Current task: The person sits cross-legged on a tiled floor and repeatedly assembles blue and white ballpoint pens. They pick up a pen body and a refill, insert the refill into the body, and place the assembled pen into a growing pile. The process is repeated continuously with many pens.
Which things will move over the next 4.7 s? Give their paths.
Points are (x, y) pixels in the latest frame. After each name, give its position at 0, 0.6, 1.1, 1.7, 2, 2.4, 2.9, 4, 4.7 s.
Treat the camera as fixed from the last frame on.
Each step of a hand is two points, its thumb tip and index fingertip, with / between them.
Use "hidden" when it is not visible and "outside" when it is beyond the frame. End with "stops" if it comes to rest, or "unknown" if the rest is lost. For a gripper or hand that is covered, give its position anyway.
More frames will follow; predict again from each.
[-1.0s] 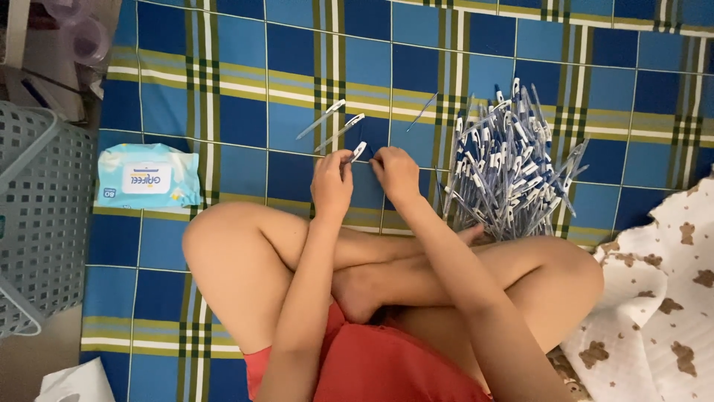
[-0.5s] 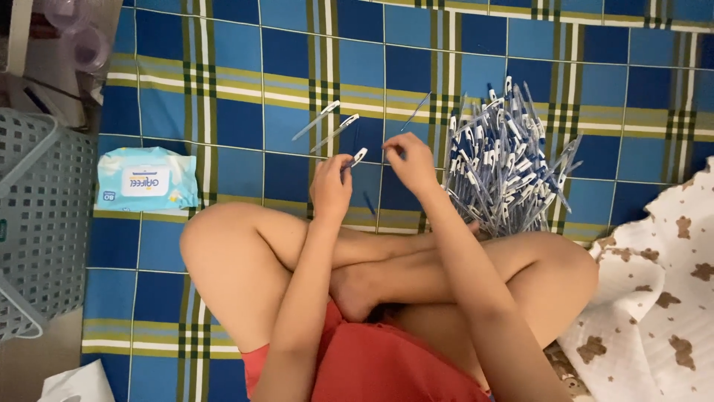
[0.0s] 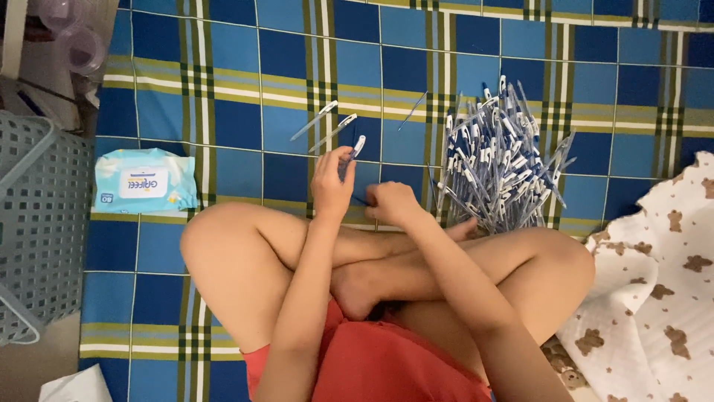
blue and white pen body: (353, 154) (361, 159) (377, 167) hidden hidden hidden hidden hidden hidden
blue and white pen body: (332, 133) (332, 133) (332, 133) (339, 128) (344, 129) (359, 152) (376, 165) (390, 167) (384, 160)
thin blue pen refill: (361, 201) (389, 153) hidden hidden hidden hidden hidden hidden hidden
thin blue pen refill: (412, 112) (412, 112) (412, 112) (412, 112) (412, 112) (416, 111) (430, 130) (419, 140) (394, 160)
left hand: (351, 160)/(350, 152) (351, 163)/(358, 159) (371, 174)/(376, 166) (357, 144)/(345, 136) (355, 145)/(348, 140) (363, 164)/(362, 165) (379, 178)/(378, 175) (388, 181)/(389, 178) (383, 174)/(384, 165)
right hand: (369, 212)/(375, 207) (404, 153)/(399, 147) (391, 151)/(388, 151) (507, 138)/(513, 132) (463, 130)/(465, 119) (401, 130)/(408, 126) (416, 140)/(411, 140) (416, 150)/(429, 124) (397, 152)/(396, 147)

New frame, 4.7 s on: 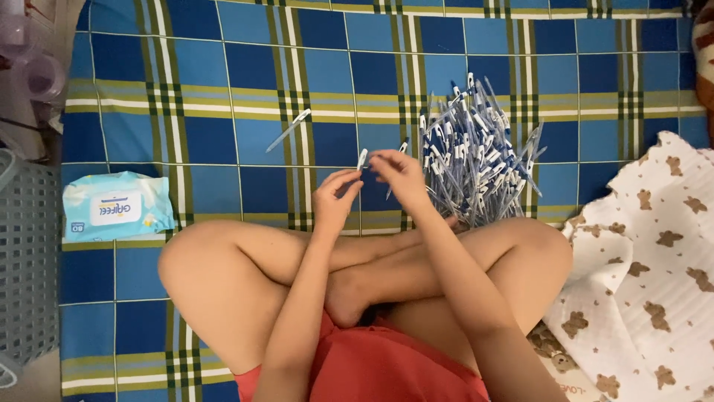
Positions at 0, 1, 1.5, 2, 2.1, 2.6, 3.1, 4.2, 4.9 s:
blue and white pen body: (289, 131) (289, 131) (289, 131) (289, 131) (289, 131) (298, 139) (366, 186) stops
thin blue pen refill: hidden hidden hidden hidden hidden hidden (422, 142) (394, 153) (392, 153)
left hand: (360, 181)/(360, 172) (362, 185)/(364, 169) (361, 179)/(357, 163) (340, 170)/(339, 158) (327, 161)/(323, 147) (295, 148)/(292, 142) (363, 198)/(363, 190) stops
right hand: (372, 159)/(370, 153) (381, 149)/(385, 146) (461, 130)/(464, 109) (406, 179)/(411, 177) (404, 177)/(410, 178) (420, 166)/(427, 167) (413, 150)/(416, 151) (412, 131)/(415, 128) (415, 130)/(417, 127)

